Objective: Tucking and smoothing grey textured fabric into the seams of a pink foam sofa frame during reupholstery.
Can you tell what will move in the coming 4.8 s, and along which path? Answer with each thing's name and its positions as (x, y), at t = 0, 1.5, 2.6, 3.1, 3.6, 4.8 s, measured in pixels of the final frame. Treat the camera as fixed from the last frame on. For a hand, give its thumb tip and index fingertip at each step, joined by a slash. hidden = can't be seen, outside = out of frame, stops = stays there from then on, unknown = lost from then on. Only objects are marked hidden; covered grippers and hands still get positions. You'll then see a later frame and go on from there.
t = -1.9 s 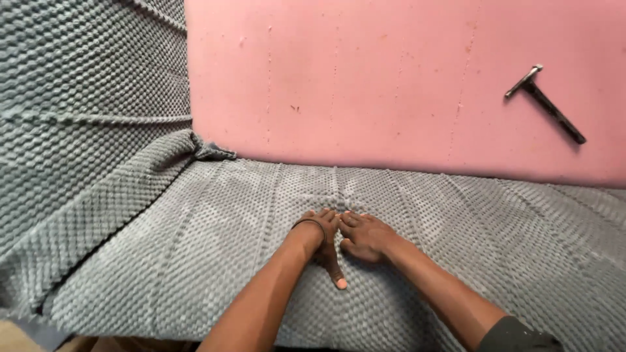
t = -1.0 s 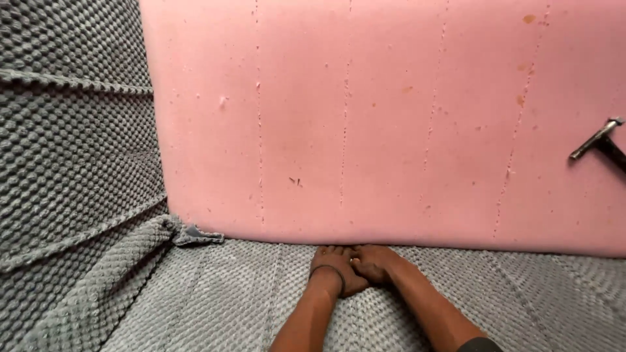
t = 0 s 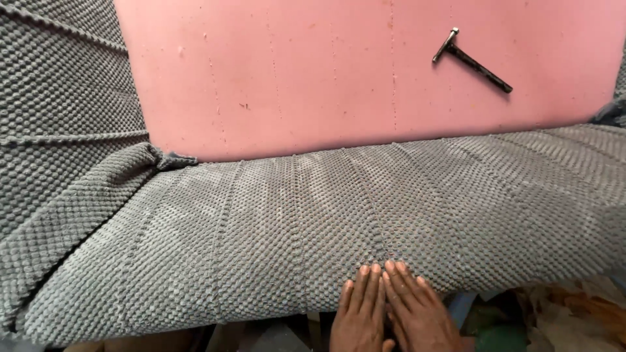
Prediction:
grey textured backrest fabric: (362, 225) (370, 191) (304, 240) (306, 247) (315, 235) (319, 196)
left hand: (392, 341)/(381, 277) (361, 162)/(350, 159) (218, 269)/(215, 248) (233, 332)/(213, 289) (233, 285)/(235, 247) (257, 168)/(253, 178)
right hand: (387, 312)/(381, 275) (341, 168)/(345, 171) (261, 291)/(257, 257) (230, 321)/(212, 288) (225, 291)/(226, 252) (259, 174)/(265, 181)

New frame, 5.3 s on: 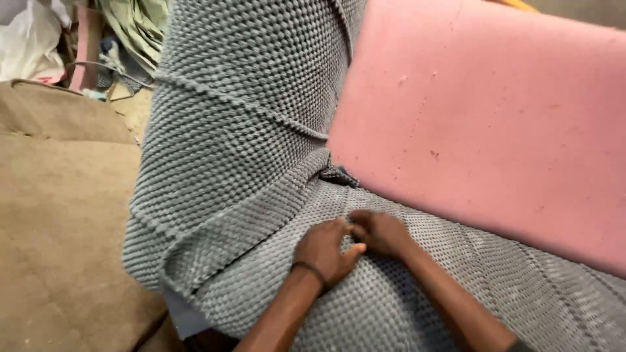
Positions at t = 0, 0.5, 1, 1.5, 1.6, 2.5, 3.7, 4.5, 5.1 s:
grey textured backrest fabric: (450, 288) (424, 294) (354, 285) outside outside outside outside outside outside
left hand: (361, 248)/(347, 231) (288, 271)/(267, 246) (288, 272)/(267, 244) (292, 272)/(276, 236) (296, 295)/(284, 253) outside/(375, 297) outside/(396, 285) outside/(393, 281) (361, 343)/(396, 283)
right hand: (352, 229)/(348, 220) (298, 220)/(295, 203) (307, 216)/(316, 208) (374, 336)/(387, 283) outside/(414, 300) (404, 344)/(405, 299) (377, 340)/(395, 271) outside outside/(391, 330)

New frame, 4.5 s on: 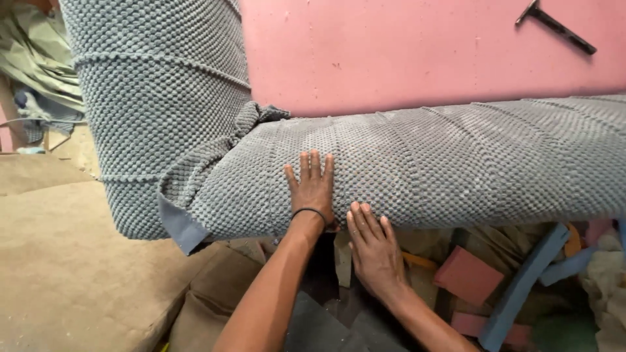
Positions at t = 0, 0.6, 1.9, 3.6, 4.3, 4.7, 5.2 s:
grey textured backrest fabric: (430, 166) (417, 170) (421, 170) (395, 176) (395, 172) (400, 168) (403, 168)
left hand: (335, 221)/(329, 156) (329, 212)/(332, 158) (346, 210)/(337, 174) (302, 213)/(298, 205) (295, 198)/(288, 177) (305, 136)/(284, 134) (297, 125)/(286, 133)
right hand: (353, 242)/(347, 213) (337, 213)/(339, 187) (343, 211)/(338, 175) unknown

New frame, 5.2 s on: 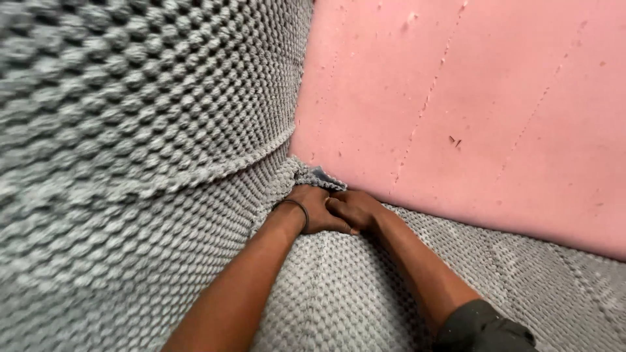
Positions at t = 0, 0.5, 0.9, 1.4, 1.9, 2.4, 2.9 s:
grey textured backrest fabric: (469, 288) (469, 334) outside stops
left hand: (354, 233)/(327, 214) (272, 329)/(257, 275) outside outside outside outside outside
right hand: (324, 199)/(327, 204) (528, 295)/outside outside outside outside outside outside

